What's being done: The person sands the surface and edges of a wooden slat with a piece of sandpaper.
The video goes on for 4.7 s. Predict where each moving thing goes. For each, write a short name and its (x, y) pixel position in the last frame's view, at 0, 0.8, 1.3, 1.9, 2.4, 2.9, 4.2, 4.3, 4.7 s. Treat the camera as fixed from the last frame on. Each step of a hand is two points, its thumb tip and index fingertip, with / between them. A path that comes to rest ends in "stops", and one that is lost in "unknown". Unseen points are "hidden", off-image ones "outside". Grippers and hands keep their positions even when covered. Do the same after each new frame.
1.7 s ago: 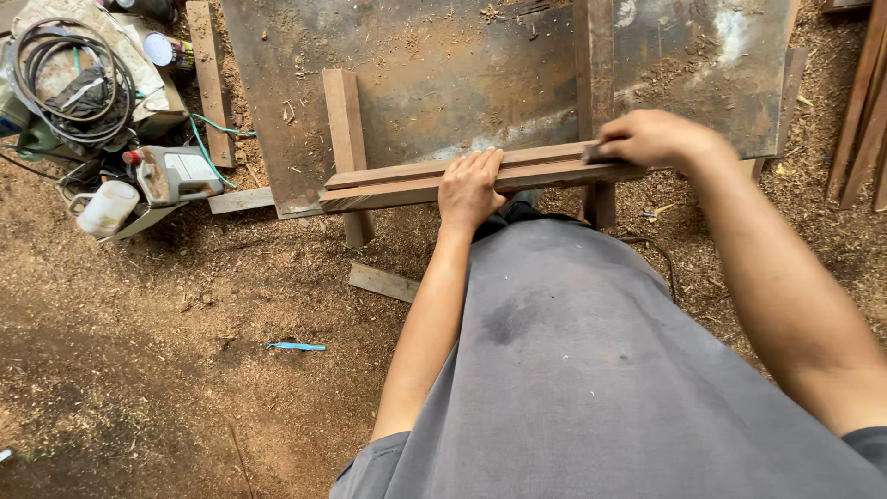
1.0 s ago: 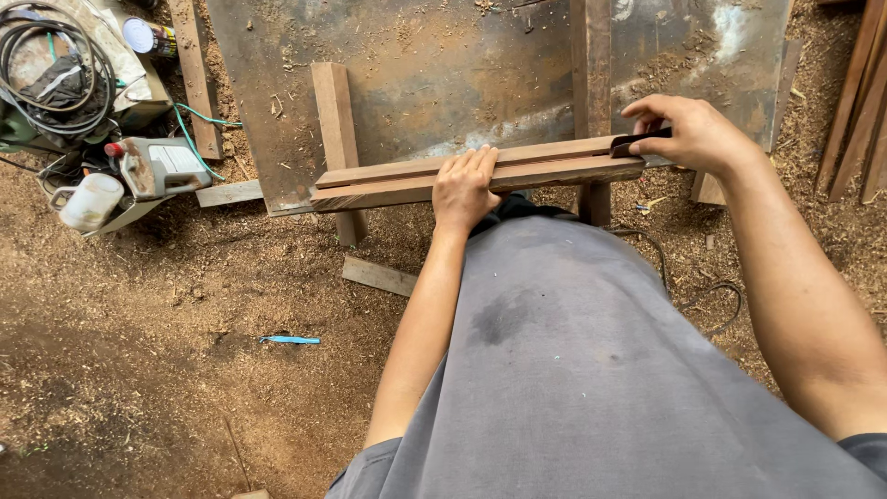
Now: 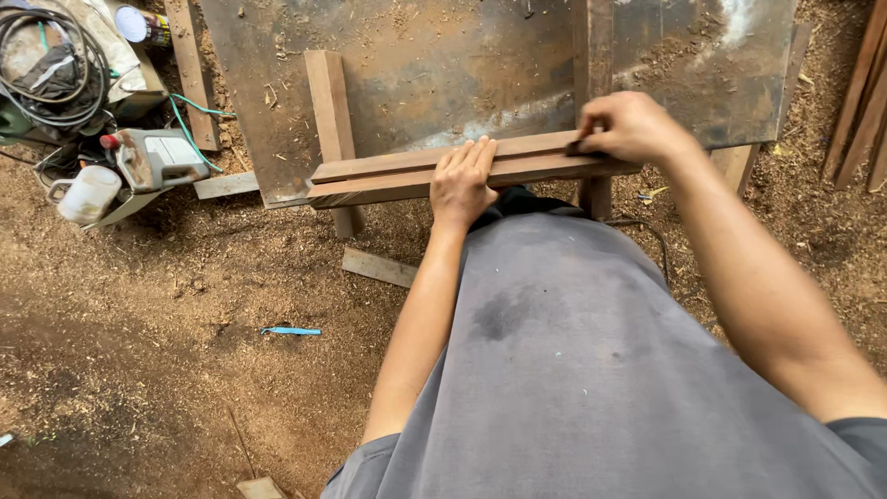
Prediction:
grooved wooden slat: (474, 168) (467, 165) (480, 167) (461, 166) (461, 173) (461, 171) (444, 169) (467, 170) (475, 171)
piece of sandpaper: (579, 146) (563, 140) (484, 154) (433, 162) (465, 165) (492, 163) (441, 158) (449, 157) (447, 164)
left hand: (474, 172)/(490, 141) (474, 174)/(483, 139) (409, 202)/(415, 146) (384, 204)/(376, 160) (378, 199)/(378, 162) (363, 212)/(353, 167) (379, 211)/(325, 150) (399, 222)/(372, 154) (413, 210)/(426, 166)
right hand: (580, 146)/(582, 138) (567, 146)/(570, 135) (484, 160)/(487, 146) (437, 163)/(440, 156) (466, 165)/(468, 161) (494, 163)/(498, 156) (441, 165)/(441, 150) (447, 165)/(444, 148) (450, 167)/(458, 158)

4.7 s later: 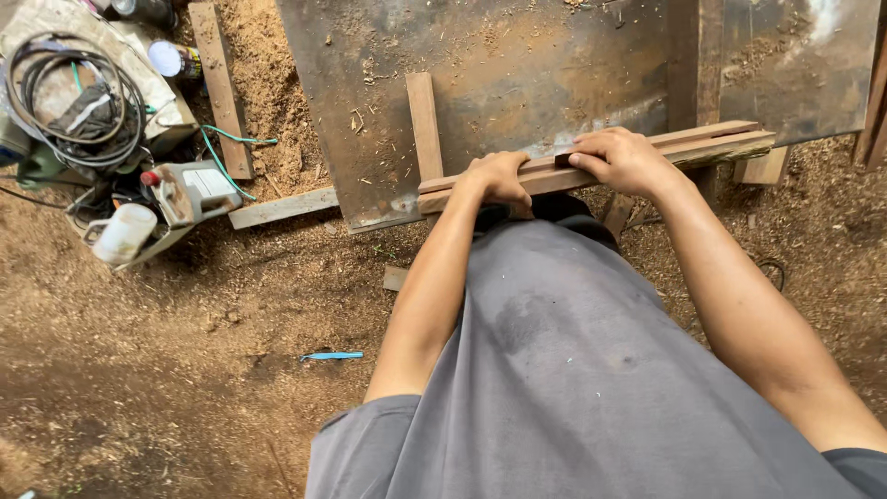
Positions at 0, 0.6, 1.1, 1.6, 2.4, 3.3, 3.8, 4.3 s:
piece of sandpaper: (567, 159) (594, 120) (597, 127) (551, 157) (690, 112) (709, 129) (711, 123) (701, 119)
left hand: (528, 209)/(527, 164) (509, 192)/(533, 125) (513, 209)/(529, 142) (514, 212)/(530, 148) (562, 209)/(554, 146) (586, 202)/(579, 143) stops
right hand: (574, 162)/(575, 152) (585, 126)/(587, 118) (568, 144)/(575, 139) (551, 170)/(558, 164) (676, 116)/(682, 115) (703, 153)/(710, 104) (704, 149)/(710, 91) (691, 148)/(693, 91)

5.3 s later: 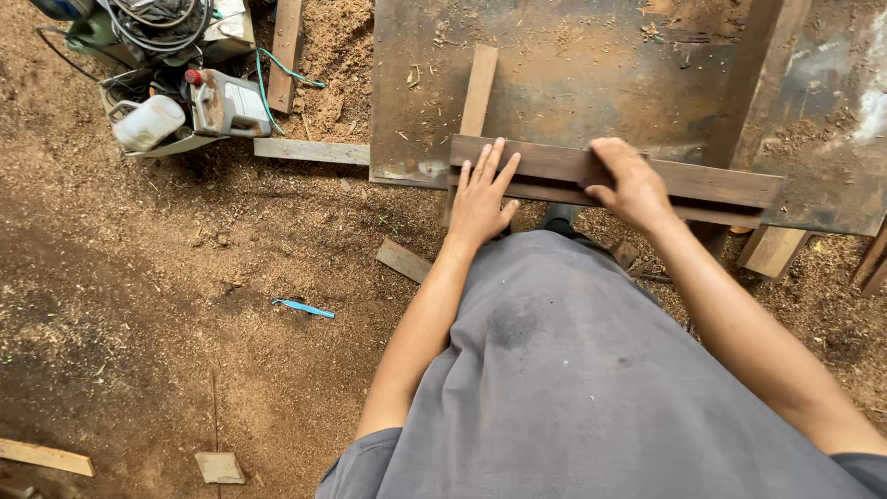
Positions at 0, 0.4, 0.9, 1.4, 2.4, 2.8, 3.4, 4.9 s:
grooved wooden slat: (610, 179) (626, 178) (627, 185) (624, 186) (629, 180) (629, 183) (627, 181) (635, 177)
piece of sandpaper: (595, 169) (606, 162) (570, 163) (574, 154) (513, 157) (499, 163) (497, 158) (511, 158)
left hand: (516, 204)/(518, 153) (506, 204)/(511, 154) (490, 186)/(488, 137) (490, 193)/(481, 143) (482, 186)/(483, 152) (485, 187)/(485, 155) (473, 194)/(477, 159) (491, 182)/(473, 135)
right hand: (590, 189)/(598, 142) (594, 185)/(607, 132) (564, 186)/(570, 135) (562, 177)/(569, 127) (510, 179)/(513, 129) (498, 185)/(493, 138) (504, 184)/(499, 135) (520, 187)/(513, 132)

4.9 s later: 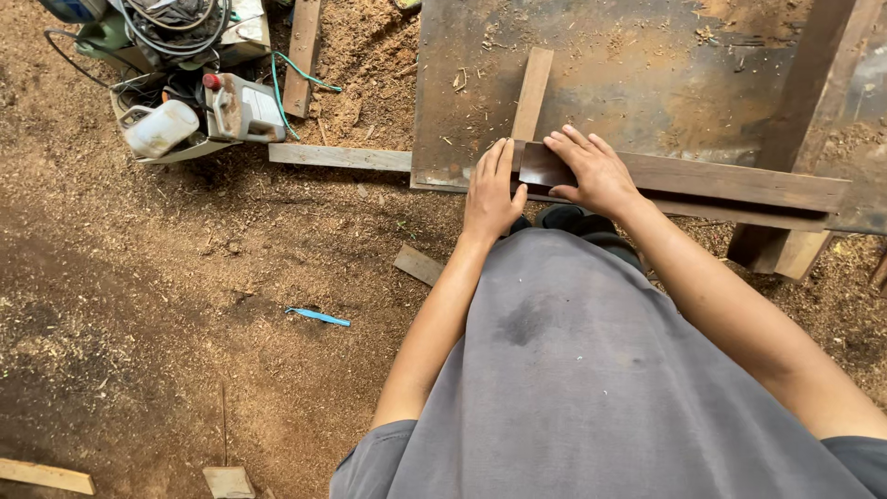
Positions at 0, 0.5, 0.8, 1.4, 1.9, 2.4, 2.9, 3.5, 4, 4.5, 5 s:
grooved wooden slat: (674, 184) (675, 185) (672, 187) (653, 188) (650, 188) (646, 189) (649, 187) (654, 187) (651, 188) (647, 186) (640, 181)
piece of sandpaper: (543, 165) (560, 167) (566, 169) (584, 151) (596, 144) (596, 153) (618, 162) (612, 166) (605, 164) (597, 167) (583, 161)
left hand: (522, 188)/(506, 141) (524, 194)/(512, 143) (526, 192)/(514, 142) (528, 208)/(532, 147) (525, 211)/(527, 145) (523, 211)/(528, 146) (520, 210)/(527, 149) (523, 211)/(532, 149) (528, 207)/(531, 148) (546, 208)/(552, 147) (554, 214)/(573, 152)
right hand: (552, 194)/(547, 139) (567, 199)/(571, 141) (574, 199)/(581, 144) (582, 178)/(606, 126) (587, 174)/(616, 124) (590, 183)/(614, 131) (610, 198)/(640, 151) (630, 209)/(604, 138) (569, 200)/(621, 129) (570, 210)/(599, 143) (573, 189)/(599, 130)

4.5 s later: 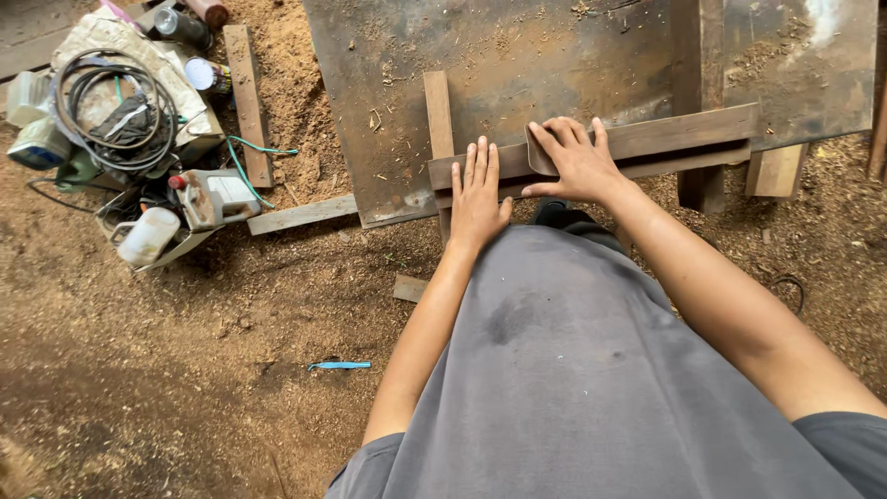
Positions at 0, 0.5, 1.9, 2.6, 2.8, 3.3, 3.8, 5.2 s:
piece of sandpaper: (541, 150) (526, 148) (578, 133) (612, 138) (604, 122) (593, 124) (596, 124) (636, 115)
left hand: (507, 202)/(491, 145) (518, 204)/(513, 143) (534, 203)/(519, 145) (574, 199)/(564, 127) (574, 198)/(561, 128) stops
right hand: (528, 198)/(537, 126) (526, 176)/(532, 114) (577, 165)/(588, 90) (606, 170)/(597, 109) (610, 151)/(594, 118) (586, 153)/(589, 145) (574, 158)/(584, 152) (640, 151)/(623, 144)

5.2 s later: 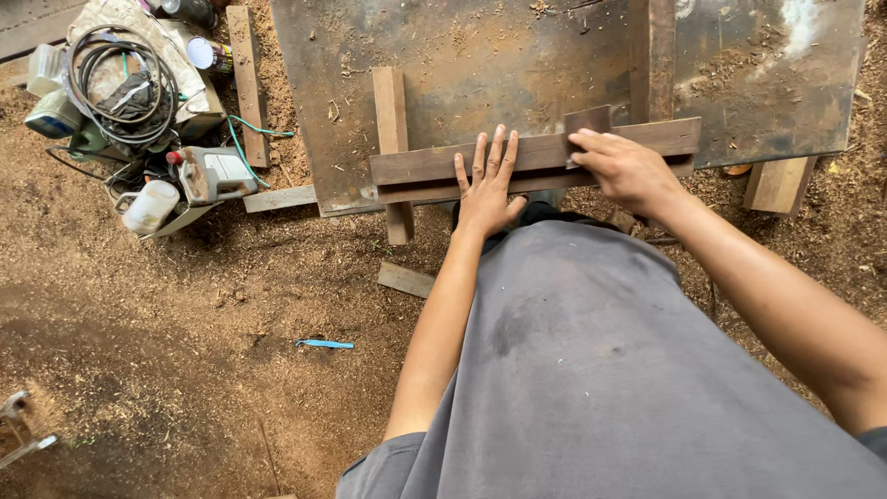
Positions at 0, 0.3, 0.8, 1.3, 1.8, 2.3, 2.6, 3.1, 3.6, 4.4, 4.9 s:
piece of sandpaper: (586, 126) (565, 131) (581, 141) (607, 134) (606, 145) (616, 140) (577, 146) (641, 143) (632, 131) (681, 127) (662, 125)
right hand: (589, 163)/(574, 155) (562, 171)/(549, 159) (590, 177)/(576, 171) (612, 172)/(614, 146) (607, 178)/(598, 103) (614, 177)/(615, 98) (580, 183)/(578, 109) (630, 180)/(638, 99) (626, 150)/(628, 150) (648, 130)/(656, 138) (622, 133)/(630, 133)

